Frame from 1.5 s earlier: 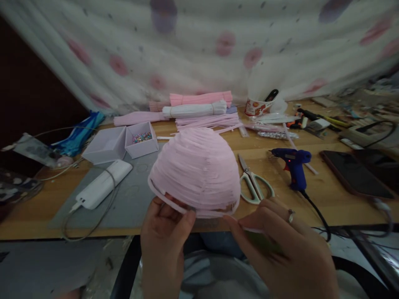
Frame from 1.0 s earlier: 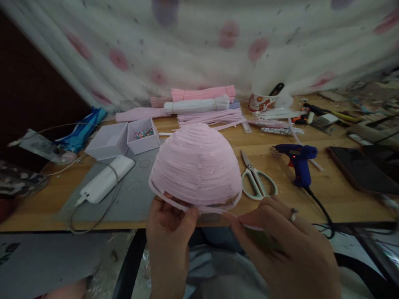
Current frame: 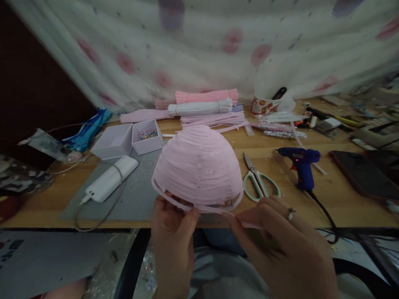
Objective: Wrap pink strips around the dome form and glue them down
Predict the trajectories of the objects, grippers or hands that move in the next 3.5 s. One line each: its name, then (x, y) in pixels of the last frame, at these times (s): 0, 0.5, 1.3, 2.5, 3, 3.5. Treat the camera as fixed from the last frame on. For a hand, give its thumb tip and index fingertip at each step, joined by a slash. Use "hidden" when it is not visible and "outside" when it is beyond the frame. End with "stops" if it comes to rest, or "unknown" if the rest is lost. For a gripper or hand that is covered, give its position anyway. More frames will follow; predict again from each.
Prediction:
pink strip-covered dome form: (198, 169) (195, 169) (194, 168) (190, 165) stops
long pink strip: (218, 211) (212, 211) (218, 210) (222, 193) (222, 196) (223, 197)
left hand: (200, 202)/(176, 187) (193, 202)/(176, 190) (169, 195)/(170, 193) (167, 196)/(163, 194) (172, 194)/(166, 192) (185, 200)/(167, 191)
right hand: (233, 214)/(237, 227) (224, 214)/(227, 224) (235, 213)/(237, 213) (230, 180)/(234, 189) (224, 189)/(233, 190) (229, 187)/(241, 201)

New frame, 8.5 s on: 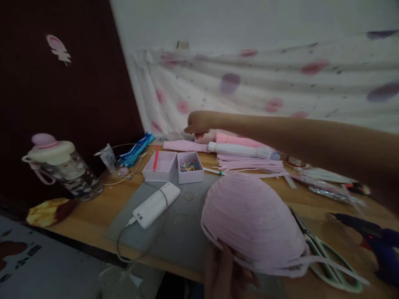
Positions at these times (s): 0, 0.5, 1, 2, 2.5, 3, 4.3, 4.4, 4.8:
pink strip-covered dome form: (251, 223) (253, 218) (261, 218) (263, 221) (260, 221) (254, 221) (253, 220) (254, 221) (256, 225)
long pink strip: (305, 261) (311, 257) (325, 256) (305, 269) (301, 271) (296, 269) (290, 262) (290, 263) (288, 266)
left hand: (228, 242)/(227, 240) (234, 246)/(226, 243) (255, 252)/(236, 240) (275, 266)/(240, 239) (262, 258)/(237, 242) (260, 260)/(231, 244) (250, 250)/(232, 242) (250, 251)/(232, 244) (245, 251)/(231, 242)

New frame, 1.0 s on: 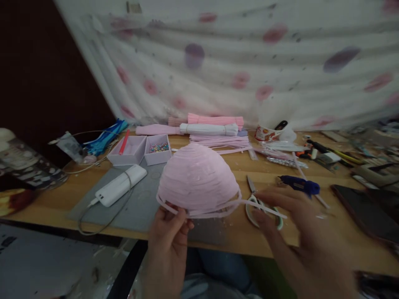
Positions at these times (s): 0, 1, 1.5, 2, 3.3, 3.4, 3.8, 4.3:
long pink strip: (240, 202) (231, 215) (228, 217) (228, 217) (224, 213) (224, 213) (221, 216) (218, 218)
left hand: (185, 206)/(176, 201) (200, 215)/(181, 200) (194, 211)/(179, 203) (194, 213)/(177, 205) (186, 207)/(177, 204) (187, 208)/(178, 206) (181, 208)/(176, 204) (178, 206)/(181, 233)

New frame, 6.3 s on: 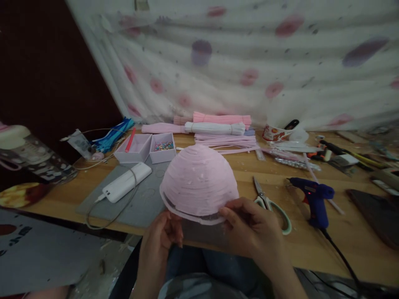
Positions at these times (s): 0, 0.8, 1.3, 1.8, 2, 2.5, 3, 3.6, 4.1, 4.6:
pink strip-covered dome form: (199, 184) (197, 171) (192, 167) stops
long pink strip: (219, 214) (211, 198) (231, 226) (237, 236) (230, 232) (226, 232) (234, 233) (237, 236) (231, 240) (233, 234)
blue hot glue gun: (315, 195) (315, 195) (315, 195) (318, 192) (319, 199) (270, 221) (267, 220) (263, 220) (303, 215) (334, 211)
left hand: (172, 209)/(179, 223) (205, 203)/(210, 215) (191, 196)/(195, 197) (189, 197)/(191, 202) (187, 196)/(190, 201) (185, 197)/(189, 202) (187, 196)/(191, 202) (190, 197)/(191, 202) (191, 198)/(191, 203) (193, 201)/(191, 205)
right hand: (220, 207)/(222, 214) (214, 202)/(211, 205) (266, 204)/(266, 203) (302, 193)/(312, 209) (299, 202)/(295, 203) (260, 221)/(257, 237) (253, 219)/(251, 232) (250, 217)/(253, 236) unknown

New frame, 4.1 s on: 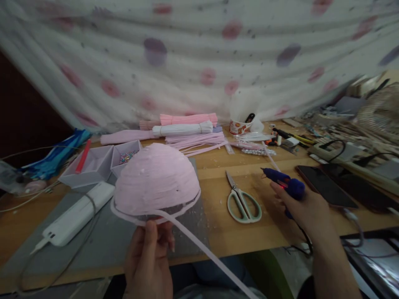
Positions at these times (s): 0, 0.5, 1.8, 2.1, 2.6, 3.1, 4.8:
pink strip-covered dome form: (156, 182) (156, 181) (149, 181) (147, 182) (142, 186) (150, 170) (144, 183)
long pink strip: (206, 251) (207, 243) (187, 198) (184, 196) (172, 199) (165, 196) (149, 219)
blue hot glue gun: (269, 200) (288, 190) (288, 190) (288, 190) (288, 190) (288, 190) hidden
left hand: (155, 218)/(160, 220) (158, 220)/(162, 223) (125, 216)/(131, 225) (121, 214)/(122, 223) (166, 208)/(169, 204) (178, 204)/(182, 198) (166, 211)/(163, 225)

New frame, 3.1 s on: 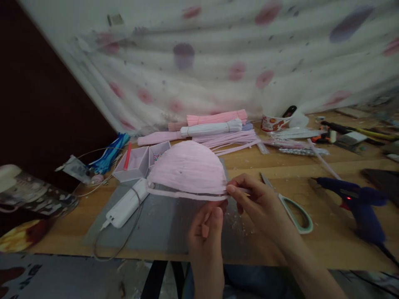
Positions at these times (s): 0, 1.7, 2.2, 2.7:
pink strip-covered dome form: (188, 171) (183, 182) (182, 182) (180, 189)
long pink strip: (203, 197) (190, 217) (189, 216) (190, 225)
left hand: (218, 206)/(219, 200) (205, 211)/(202, 224) (203, 212)/(203, 219) (204, 219)/(205, 231)

